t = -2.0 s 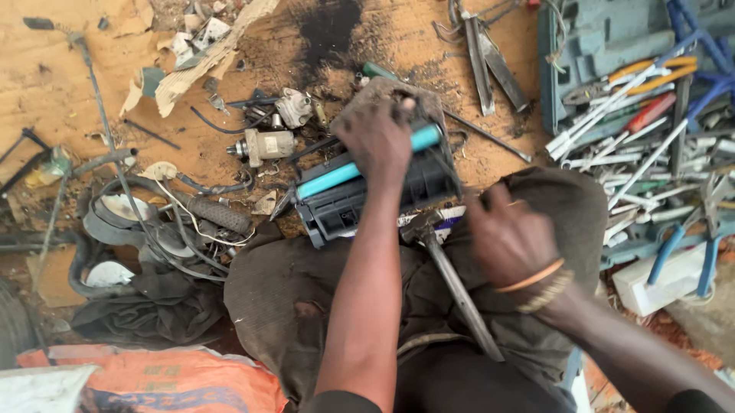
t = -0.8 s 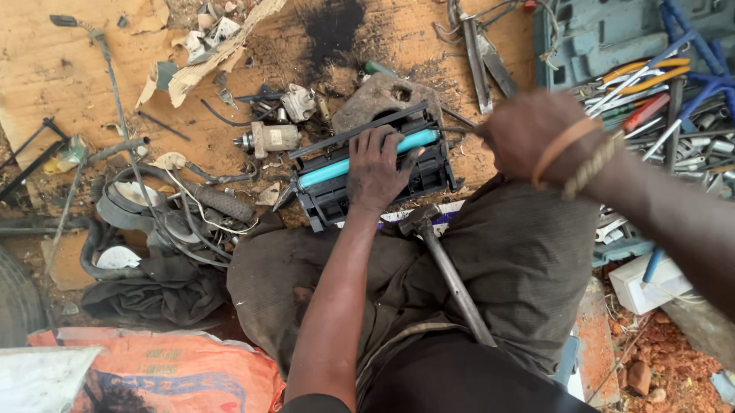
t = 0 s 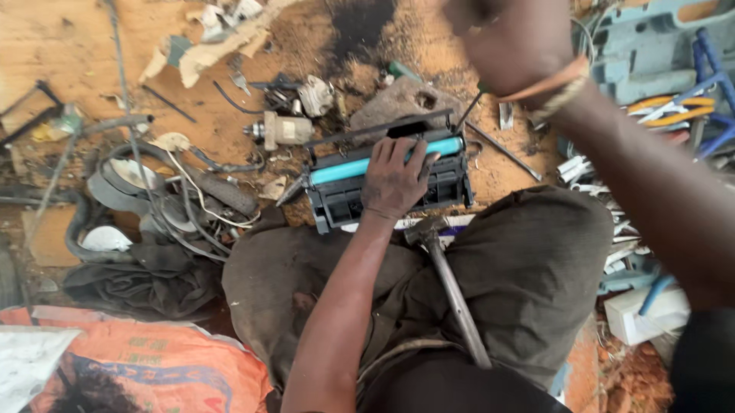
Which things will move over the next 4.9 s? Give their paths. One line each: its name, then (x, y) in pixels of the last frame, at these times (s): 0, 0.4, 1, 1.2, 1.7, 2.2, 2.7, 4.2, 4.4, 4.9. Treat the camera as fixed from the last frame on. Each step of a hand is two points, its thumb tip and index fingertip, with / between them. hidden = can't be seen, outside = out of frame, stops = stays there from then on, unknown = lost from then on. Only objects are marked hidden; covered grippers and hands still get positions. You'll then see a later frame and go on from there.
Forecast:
green-handled screwdriver: (478, 96) (475, 91) (470, 96) (468, 98) (463, 103) (460, 84) hidden (515, 125) (509, 120) (511, 169)
left hand: (435, 157)/(425, 143) (434, 161)/(422, 146) (429, 156)/(419, 144) (432, 157)/(418, 142) (434, 156)/(419, 145) (432, 159)/(417, 146) (426, 157)/(419, 148) (425, 169)/(418, 163) (422, 176)/(418, 164) (427, 165)/(418, 163)
right hand: (454, 22)/(456, 30) outside/(502, 22) (448, 129)/(444, 145) (448, 35)/(438, 61) (472, 49)/(467, 75) (469, 1)/(460, 22) (463, 142)/(466, 153) (577, 46)/(563, 87) (572, 35)/(560, 71) (579, 123)/(540, 168)

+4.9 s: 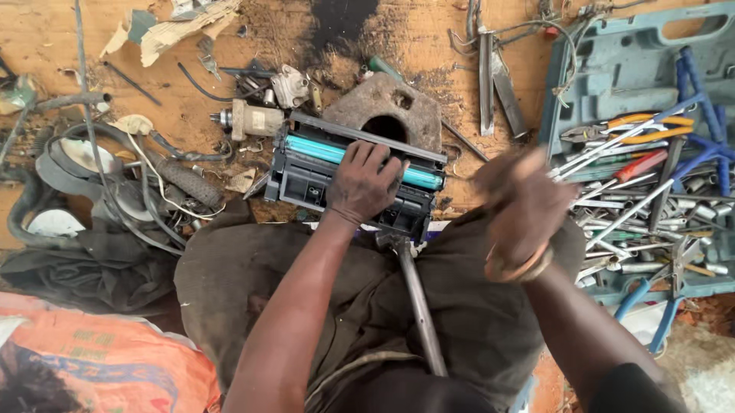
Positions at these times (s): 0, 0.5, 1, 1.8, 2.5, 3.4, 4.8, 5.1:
black toner cartridge: (358, 174) (359, 175) (361, 164) (362, 164) (364, 154) (361, 150) (363, 130) (364, 125)
teal drum roller: (364, 162) (366, 164) (371, 152) (363, 144) (362, 138) (357, 130) (377, 120) (381, 114)
green-handled screwdriver: (477, 181) (488, 132) (524, 195) (488, 195) (468, 182) hidden (467, 150) (493, 169)
left hand: (403, 169)/(394, 166) (401, 178)/(398, 170) (424, 190)/(405, 145) (415, 139)/(397, 112) (404, 106)/(384, 107) (393, 107)/(381, 86) (398, 130)/(381, 101) (408, 128)/(393, 104)
right hand: (546, 138)/(507, 182) (533, 58)/(528, 81) (555, 196)/(556, 191) (497, 209)/(507, 206) (469, 190)/(479, 194) (533, 332)/(565, 320) (442, 146)/(445, 144) (481, 192)/(496, 159)

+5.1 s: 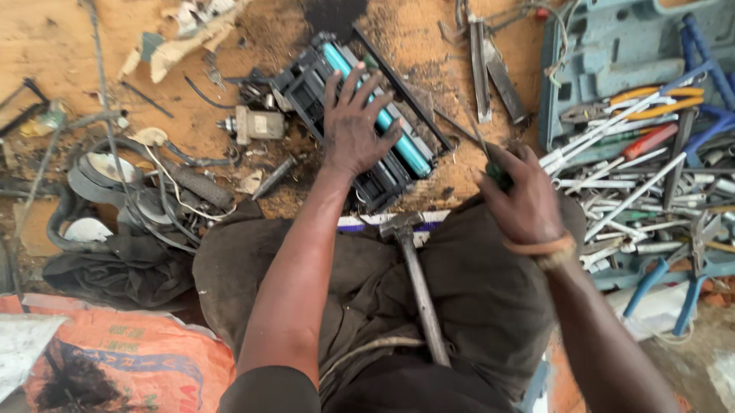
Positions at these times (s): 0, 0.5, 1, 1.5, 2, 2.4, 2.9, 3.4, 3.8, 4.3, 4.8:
green-handled screwdriver: (487, 153) (481, 194) (496, 146) (494, 160) (485, 176) (487, 177) (485, 193) (473, 177) (479, 183) (479, 182) (460, 190)
left hand: (404, 119)/(388, 98) (405, 115)/(389, 98) (397, 117)/(389, 102) (390, 119)/(388, 104) (395, 121)/(391, 109) (391, 126)/(389, 107) (393, 124)/(390, 112) (392, 116)/(390, 102) (391, 127)/(392, 113) stops
right hand: (477, 176)/(490, 143) (489, 218)/(479, 194) (511, 146)/(519, 140) (506, 162)/(532, 165) (509, 183)/(502, 177) (491, 182)/(492, 176) (498, 197)/(496, 195) (483, 184)/(493, 179) (489, 185)/(488, 183) (480, 189)/(479, 180) (462, 194)/(469, 190)

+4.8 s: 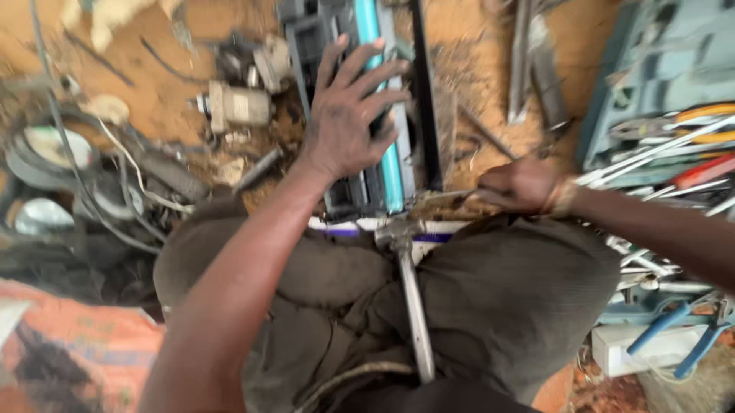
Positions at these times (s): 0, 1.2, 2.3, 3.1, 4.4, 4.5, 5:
black toner cartridge: (358, 109) (363, 106) (362, 95) (311, 106) (323, 175) (323, 171) (316, 154)
teal drum roller: (380, 101) (385, 101) (389, 90) (323, 82) (330, 179) (330, 172) (315, 145)
green-handled screwdriver: (473, 192) (491, 207) (527, 195) (499, 191) stops
metal hammer: (412, 298) (412, 298) (412, 298) (424, 289) (422, 302) stops
left hand: (404, 116)/(405, 97) (400, 117)/(408, 93) (370, 63)/(329, 8) (252, 97)/(262, 79) (222, 126)/(236, 90) (224, 139)/(216, 81) (229, 121)/(233, 98)
right hand: (476, 199)/(484, 194) (510, 220)/(509, 207) (515, 228)/(536, 211) (400, 275)/(416, 234) (387, 114)/(389, 107) (385, 105)/(388, 103) (413, 266)/(429, 253)

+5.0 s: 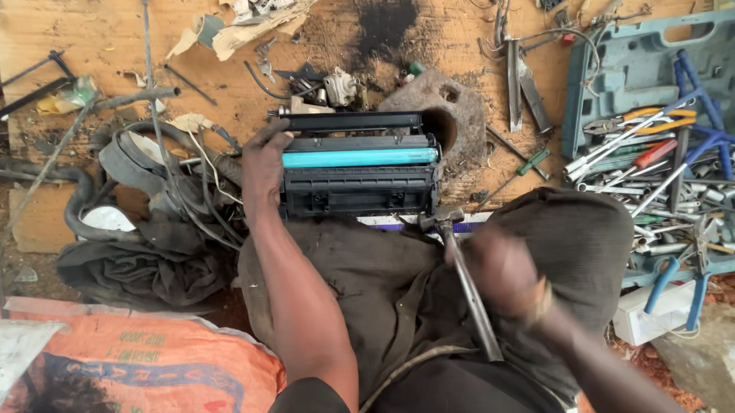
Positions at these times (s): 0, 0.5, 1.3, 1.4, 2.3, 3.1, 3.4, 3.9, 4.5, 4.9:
black toner cartridge: (358, 166) (336, 167) (342, 161) (343, 162) (345, 168) (341, 175) (340, 183) (345, 166) stops
teal drum roller: (358, 158) (340, 162) (346, 151) (347, 152) (345, 158) (348, 170) (347, 181) (352, 161) (357, 171) (348, 157)
metal hammer: (469, 285) (480, 266) (510, 191) (534, 186) (454, 203) (515, 181) (490, 204) (472, 216) (460, 210) (505, 218)
left hand: (290, 137)/(290, 123) (272, 140)/(262, 118) (275, 134)/(263, 126) (275, 133)/(261, 124) (268, 126)/(259, 132) (299, 150)/(276, 134) (303, 182)/(282, 144) (276, 110)/(272, 121) (271, 111)/(267, 127) (264, 112)/(263, 129)
right hand: (455, 251)/(466, 240) (471, 270)/(471, 265) (501, 258)/(533, 215) (506, 255)/(544, 214) (457, 247)/(477, 211) (503, 254)/(534, 216) (487, 266)/(511, 223) (468, 264)/(489, 224) (471, 253)/(487, 224) (505, 271)/(507, 246)

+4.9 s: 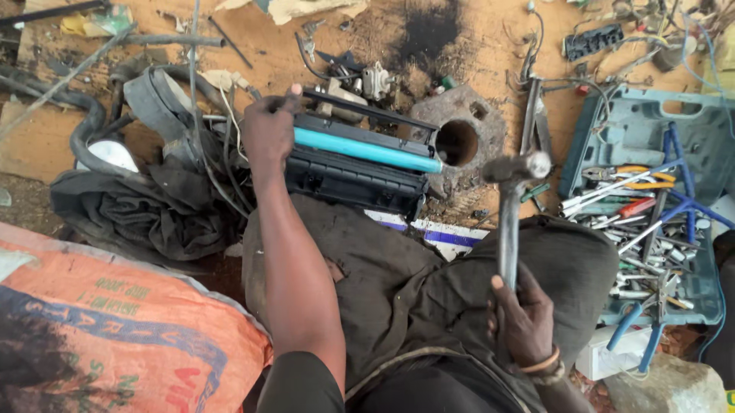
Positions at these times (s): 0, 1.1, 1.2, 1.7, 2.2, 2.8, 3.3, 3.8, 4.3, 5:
black toner cartridge: (358, 158) (374, 159) (374, 159) (394, 163) (396, 147) (399, 156) (411, 156) (414, 149) (406, 160) (423, 157)
teal drum roller: (367, 150) (453, 170) (514, 165) (556, 144) (568, 154) stops
green-handled screwdriver: (524, 197) (524, 197) (524, 197) (524, 197) (524, 197) (506, 209) (538, 215) (503, 174) (513, 170) (527, 195)
metal hammer: (508, 235) (446, 275) stops
left hand: (299, 88)/(290, 106) (316, 93)/(311, 99) (315, 90)/(312, 95) (356, 112)/(345, 94) (334, 90)/(322, 90) (340, 97)/(331, 98) (349, 107)/(336, 94) (347, 98)/(342, 91) (372, 132)/(352, 106) (372, 132)/(369, 103)
right hand: (497, 285)/(500, 264) (512, 195)/(515, 179) (549, 211)/(564, 193) (528, 182)/(543, 168) (558, 194)/(561, 197) (511, 206)/(501, 199) (531, 219)/(538, 206) (483, 181)/(491, 176) (510, 195)/(519, 177) (536, 206)/(525, 195)

